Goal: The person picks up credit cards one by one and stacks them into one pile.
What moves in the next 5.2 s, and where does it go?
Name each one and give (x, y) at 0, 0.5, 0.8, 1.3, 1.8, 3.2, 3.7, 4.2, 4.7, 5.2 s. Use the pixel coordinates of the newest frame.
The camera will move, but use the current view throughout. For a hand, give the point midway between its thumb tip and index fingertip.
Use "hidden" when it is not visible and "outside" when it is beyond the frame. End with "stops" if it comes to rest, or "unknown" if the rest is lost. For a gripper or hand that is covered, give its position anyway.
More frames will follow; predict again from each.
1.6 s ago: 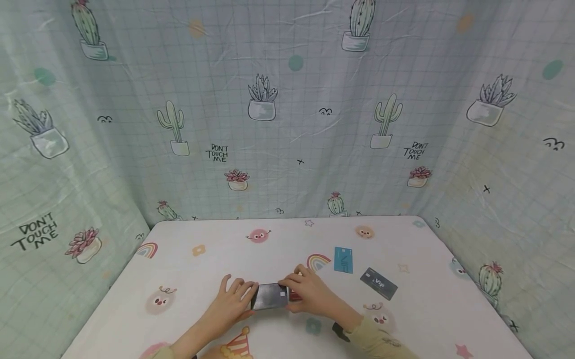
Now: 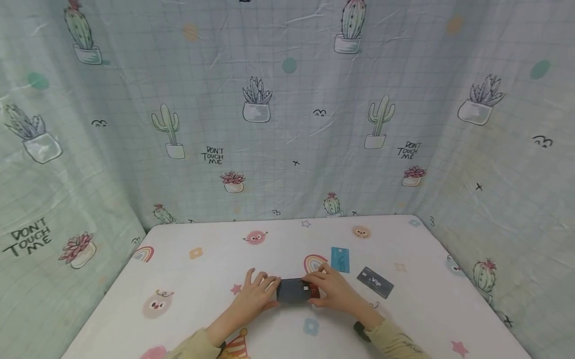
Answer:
left hand: (278, 292) (285, 292) (287, 291) (290, 291) stops
right hand: (303, 292) (308, 291) (310, 290) (312, 288) (312, 289) (312, 291) (313, 290) (318, 292) (322, 295) (330, 299)

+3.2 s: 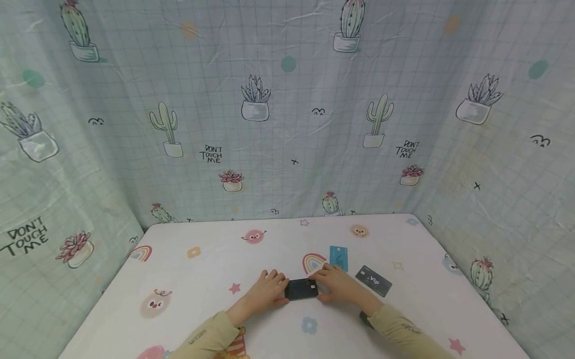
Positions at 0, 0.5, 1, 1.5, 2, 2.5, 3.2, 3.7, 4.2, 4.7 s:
left hand: (287, 293) (287, 293) (287, 292) (287, 293) (291, 293) (303, 297) (320, 300) (342, 290) (361, 276) (365, 275)
right hand: (311, 290) (312, 289) (317, 291) (321, 294) (329, 298) (343, 299) (359, 294) (375, 286) (383, 284) (383, 284)

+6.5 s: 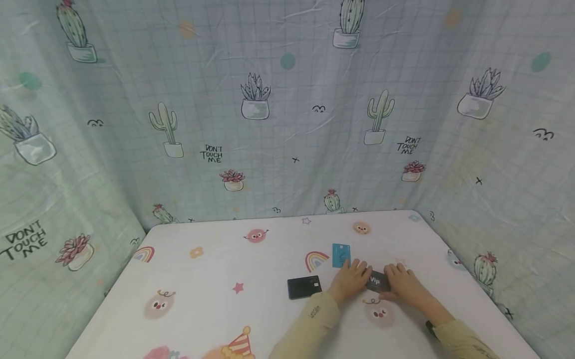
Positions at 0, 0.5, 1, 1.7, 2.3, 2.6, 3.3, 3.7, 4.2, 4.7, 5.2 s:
dark gray VIP card: (377, 281) (377, 280) (376, 280) (376, 281) (375, 287) (372, 291) (361, 296) (348, 298) (336, 300) (320, 300) (312, 295)
left hand: (369, 280) (369, 279) (369, 279) (367, 280) (365, 286) (364, 289) (351, 296) (338, 298) (324, 306) (310, 304) (298, 299)
right hand: (382, 288) (379, 283) (380, 282) (379, 284) (377, 289) (375, 293) (362, 298) (351, 300) (339, 301) (327, 300) (322, 296)

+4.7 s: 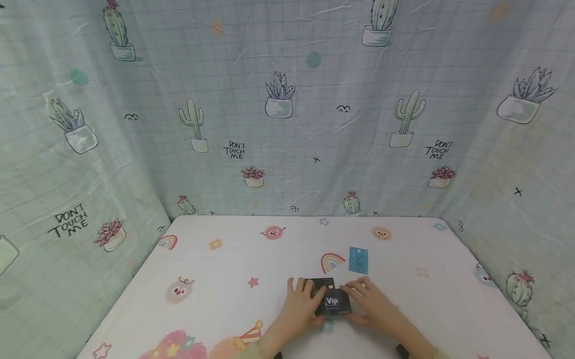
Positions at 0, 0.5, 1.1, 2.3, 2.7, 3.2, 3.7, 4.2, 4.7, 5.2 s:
dark gray VIP card: (333, 302) (326, 296) (324, 291) (321, 290) stops
left hand: (324, 305) (312, 299) (308, 294) stops
right hand: (341, 304) (336, 299) (333, 293) stops

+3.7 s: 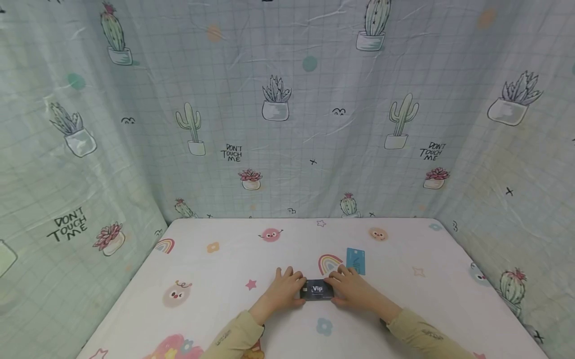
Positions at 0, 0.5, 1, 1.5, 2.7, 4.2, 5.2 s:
left hand: (304, 292) (304, 293) (304, 293) (304, 291) (319, 287) (349, 274) (346, 276)
right hand: (326, 292) (326, 292) (326, 292) (327, 293) (352, 288) (362, 263) (362, 265)

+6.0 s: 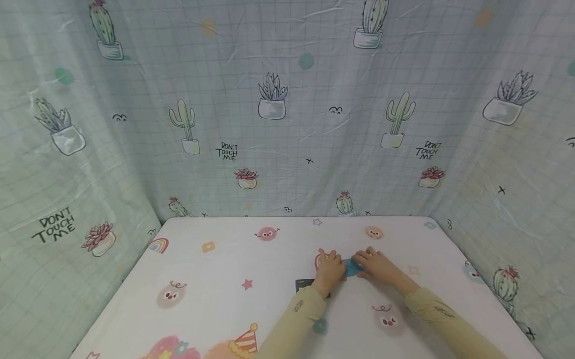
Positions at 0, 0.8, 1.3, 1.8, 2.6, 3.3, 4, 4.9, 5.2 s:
blue card: (350, 267) (351, 268) (351, 269) (353, 268) (354, 270) (356, 272) (356, 274) (349, 283) (344, 288)
left hand: (343, 272) (343, 271) (342, 272) (343, 271) (343, 271) (345, 272) (345, 274) (336, 284) (332, 289)
right hand: (353, 268) (354, 270) (354, 271) (354, 271) (353, 273) (355, 274) (357, 276) (348, 286) (342, 291)

